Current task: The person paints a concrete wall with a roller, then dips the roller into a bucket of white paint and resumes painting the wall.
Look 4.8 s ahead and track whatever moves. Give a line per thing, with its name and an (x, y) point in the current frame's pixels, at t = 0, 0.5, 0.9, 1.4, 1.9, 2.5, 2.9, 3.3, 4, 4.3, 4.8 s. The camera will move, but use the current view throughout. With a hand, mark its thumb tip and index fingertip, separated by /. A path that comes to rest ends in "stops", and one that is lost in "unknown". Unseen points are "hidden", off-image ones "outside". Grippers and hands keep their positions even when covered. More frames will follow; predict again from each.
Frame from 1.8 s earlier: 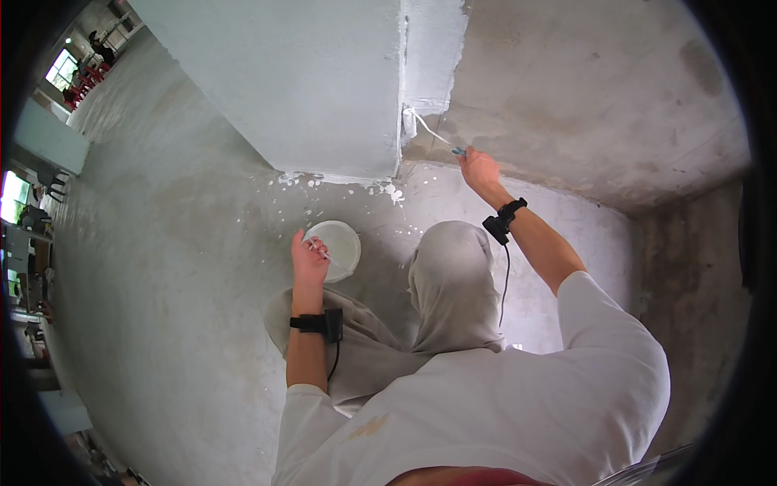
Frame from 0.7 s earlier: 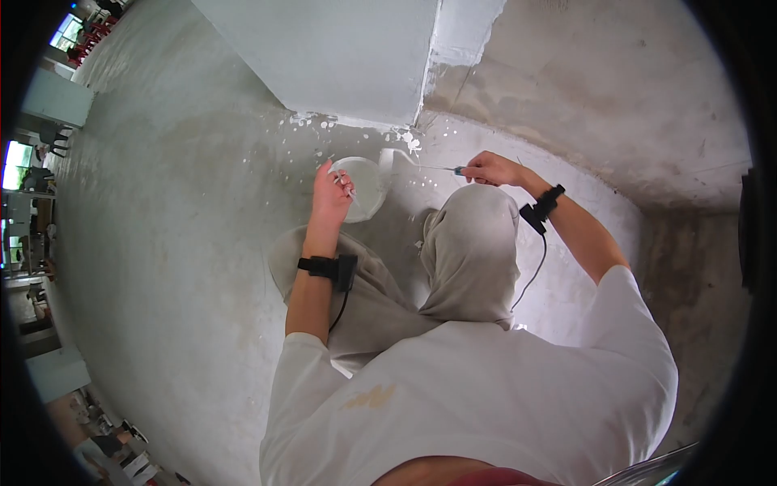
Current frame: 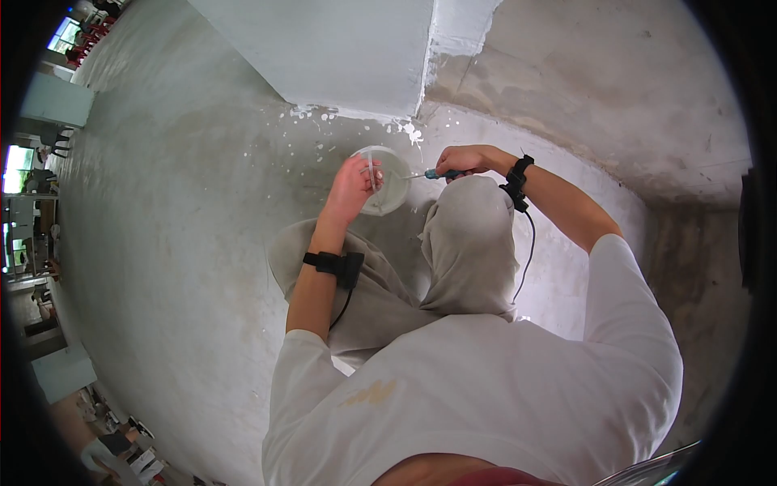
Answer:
small paint roller with blue handle: (408, 177) (406, 174) (415, 158) (417, 160) (422, 154) (461, 101) (467, 83) (467, 75) (489, 80) (472, 75) (486, 80)
white paint bucket: (378, 181) (376, 180) (363, 179) (367, 177) (363, 175) (359, 177) (358, 192) stops
left hand: (357, 155)/(380, 164) (343, 156)/(370, 163) (331, 151)/(358, 159) (331, 154)/(355, 160) (333, 148)/(355, 154) (326, 155)/(349, 160) (327, 171)/(348, 175) stops
right hand: (439, 174)/(448, 181) (447, 177)/(447, 173) (470, 172)/(465, 163) (475, 169)/(471, 158) (476, 167)/(476, 160) (509, 137)/(511, 132) (504, 120)/(509, 116) (500, 116)/(510, 118) (517, 124)/(526, 128) (502, 116)/(511, 119) (514, 122)/(523, 125)

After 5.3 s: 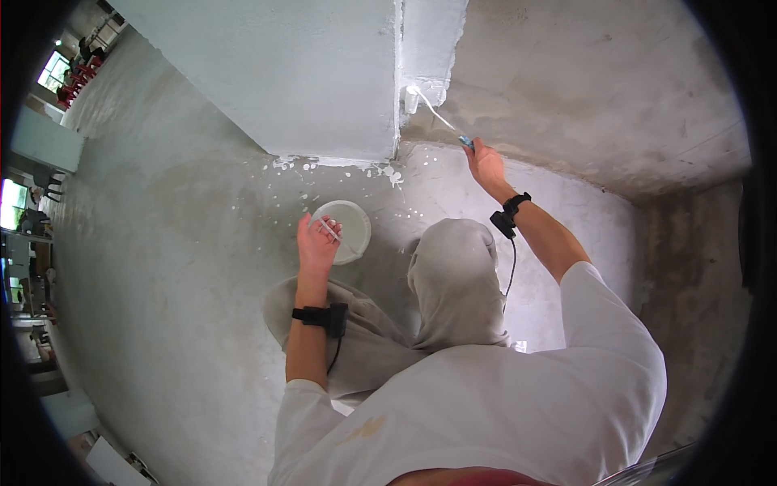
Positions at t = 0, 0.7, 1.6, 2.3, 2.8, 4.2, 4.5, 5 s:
small paint roller with blue handle: (435, 113) (442, 118) (443, 121) (455, 124) (438, 93) (440, 116) (425, 123) (425, 131)
right hand: (466, 147)/(476, 148) (473, 152)/(482, 153) (470, 154)/(480, 156) (480, 157)/(489, 159) (472, 129)/(482, 134) (470, 146)/(480, 147) (449, 154)/(459, 156) (449, 163)/(458, 165)

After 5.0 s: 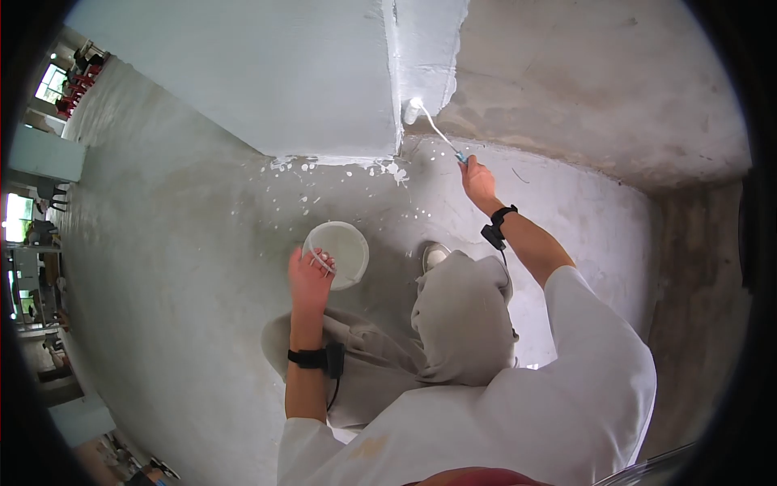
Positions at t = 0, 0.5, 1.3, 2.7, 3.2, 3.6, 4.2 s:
small paint roller with blue handle: (433, 126) (461, 132) (441, 132) (429, 140) (429, 139) (432, 142) (423, 139)
white paint bucket: (336, 255) (343, 250) (341, 250) (342, 246) (344, 244) (344, 243) (349, 239)
left hand: (299, 250)/(317, 251) (305, 246)/(322, 248) (304, 245)/(322, 248) (305, 245)/(322, 247) (307, 243)/(324, 247) stops
right hand: (461, 164)/(471, 166) (487, 167)/(496, 168) (469, 164)/(479, 164) (453, 166)/(463, 167) (454, 169)/(464, 172) (457, 175)/(467, 178) (441, 171)/(450, 172)

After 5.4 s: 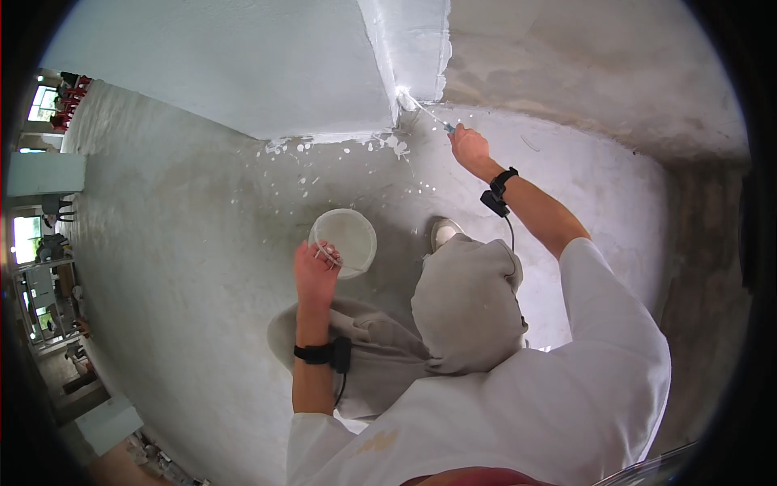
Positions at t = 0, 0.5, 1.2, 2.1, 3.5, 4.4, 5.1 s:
small paint roller with blue handle: (425, 111) (421, 103) (422, 96) (525, 44) hidden hidden hidden
left hand: (305, 243)/(323, 246) (305, 243)/(324, 246) (303, 244)/(321, 247) (304, 229)/(322, 234) stops
right hand: (451, 135)/(462, 136) (452, 133)/(463, 134) (457, 129)/(468, 131) (551, 136)/(541, 160) (599, 37)/(572, 60) unknown

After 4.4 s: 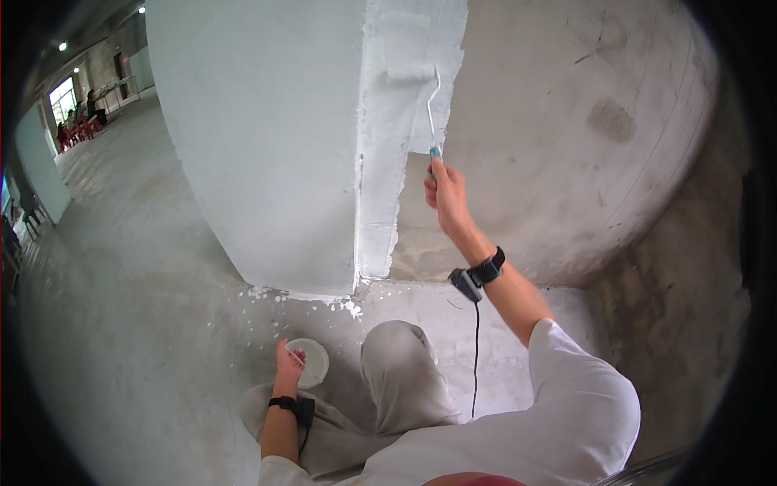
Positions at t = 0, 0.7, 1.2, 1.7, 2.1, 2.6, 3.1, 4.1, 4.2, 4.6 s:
small paint roller with blue handle: (429, 104) (413, 107) (436, 144) (439, 154) (434, 194) (405, 155) (402, 238) (341, 349) stops
white paint bucket: (305, 363) (305, 363) (305, 363) (307, 363) (313, 360) (313, 361) (313, 360) (317, 355) stops
left hand: (284, 339)/(292, 349) (282, 340)/(292, 350) (282, 339)/(291, 349) (284, 341)/(293, 352) (292, 337)/(300, 348) (293, 339)/(301, 350) (294, 339)/(302, 349) (296, 339)/(307, 346) stops
right hand: (437, 160)/(430, 176) (418, 162)/(414, 177) (442, 198)/(435, 212) (443, 198)/(437, 214) (439, 238)/(435, 253) (413, 206)/(412, 220) (415, 274)/(420, 283) (371, 347)/(375, 353) (364, 349)/(369, 354) (352, 349)/(366, 351)

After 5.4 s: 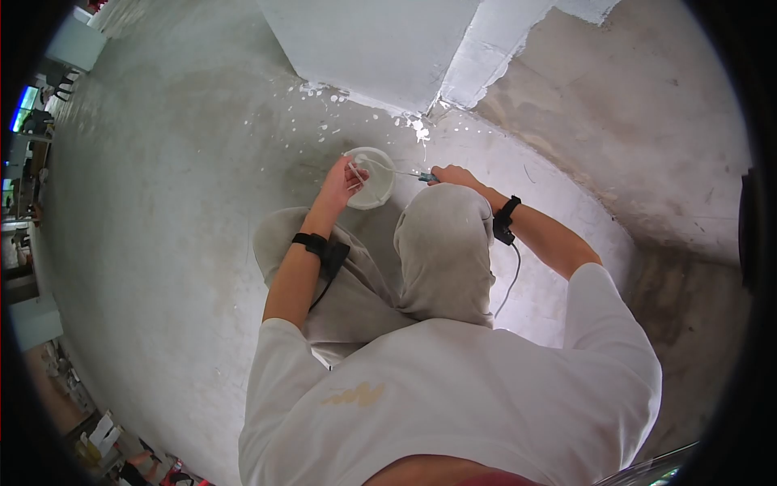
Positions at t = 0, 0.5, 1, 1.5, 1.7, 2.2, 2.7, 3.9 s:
small paint roller with blue handle: (393, 169) (403, 163) (410, 161) (419, 163) (428, 153) (441, 147) (572, 90) (590, 67)
right hand: (430, 187)/(439, 183) (447, 189)/(453, 181) (453, 194)/(458, 188) (463, 201)/(464, 197) (467, 195)/(472, 188) (474, 181)/(479, 187) (564, 149)/(548, 159) (576, 117)/(562, 123)

